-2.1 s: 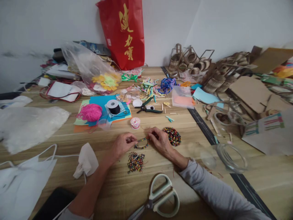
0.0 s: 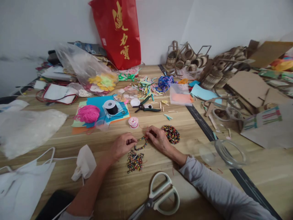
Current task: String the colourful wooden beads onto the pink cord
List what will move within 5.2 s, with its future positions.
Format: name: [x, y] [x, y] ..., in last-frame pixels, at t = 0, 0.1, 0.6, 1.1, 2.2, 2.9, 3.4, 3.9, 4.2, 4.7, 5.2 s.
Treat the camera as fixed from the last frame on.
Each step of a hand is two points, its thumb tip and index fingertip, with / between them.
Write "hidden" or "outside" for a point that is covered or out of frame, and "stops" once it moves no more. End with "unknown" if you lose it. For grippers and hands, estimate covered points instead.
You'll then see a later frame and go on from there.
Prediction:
left hand: [136, 143]/[137, 145] [136, 145]/[136, 146] [137, 139]/[139, 140] [138, 139]/[144, 138] [137, 141]/[142, 141] [137, 143]/[141, 142] [137, 141]/[138, 143] [134, 142]/[137, 142] [134, 143]/[135, 144] stops

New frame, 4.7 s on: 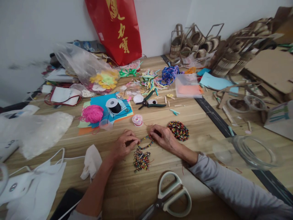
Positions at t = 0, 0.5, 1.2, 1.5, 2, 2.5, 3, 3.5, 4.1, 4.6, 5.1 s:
left hand: [138, 141]/[141, 143] [138, 144]/[141, 144] [140, 147]/[141, 147] [142, 149]/[143, 149] [143, 149]/[143, 149] [145, 149]/[146, 150] [148, 148]/[147, 149] [149, 148]/[148, 148] [148, 146]/[149, 148] [142, 147]/[145, 150] [143, 148]/[144, 149]

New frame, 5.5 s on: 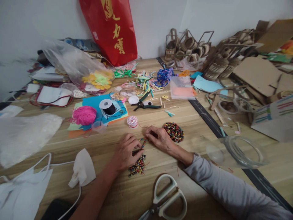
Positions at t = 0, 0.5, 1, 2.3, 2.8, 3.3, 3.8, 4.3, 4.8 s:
left hand: [142, 149]/[140, 151] [142, 148]/[142, 149] [143, 148]/[143, 149] [144, 147]/[146, 146] [143, 146]/[147, 145] [144, 146]/[148, 144] [145, 148]/[150, 146] [140, 140]/[144, 141] [138, 140]/[141, 140]

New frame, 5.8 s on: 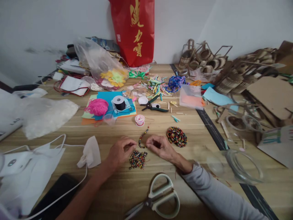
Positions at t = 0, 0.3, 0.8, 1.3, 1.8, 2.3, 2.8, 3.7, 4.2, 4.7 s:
left hand: [135, 145]/[137, 146] [131, 145]/[134, 146] [132, 146]/[135, 148] [132, 146]/[136, 147] [138, 143]/[140, 144] [141, 147]/[140, 145] [140, 150]/[141, 147] stops

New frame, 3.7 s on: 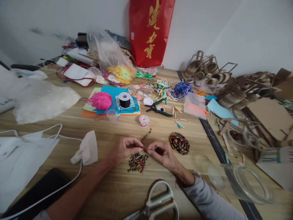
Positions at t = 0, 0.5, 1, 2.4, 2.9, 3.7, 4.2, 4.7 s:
small wooden bead: [143, 148] [143, 149] [144, 149] [145, 152] [146, 153] [145, 150] hidden hidden
left hand: [143, 151]/[142, 148] [143, 152]/[143, 149] [143, 153]/[143, 150] [144, 154]/[143, 153] [146, 154]/[144, 156] [145, 148]/[142, 151] [136, 142]/[136, 145] [136, 143]/[137, 145]

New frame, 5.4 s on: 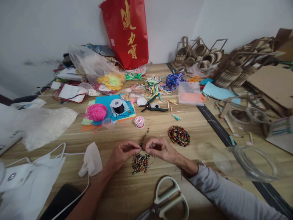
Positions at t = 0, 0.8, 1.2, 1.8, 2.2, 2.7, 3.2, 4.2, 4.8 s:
left hand: [141, 151]/[140, 149] [141, 153]/[141, 150] [141, 153]/[141, 151] [143, 155]/[144, 154] [143, 155]/[141, 155] [144, 151]/[143, 153] [139, 148]/[139, 150] [136, 152]/[138, 154] [141, 152]/[141, 151]

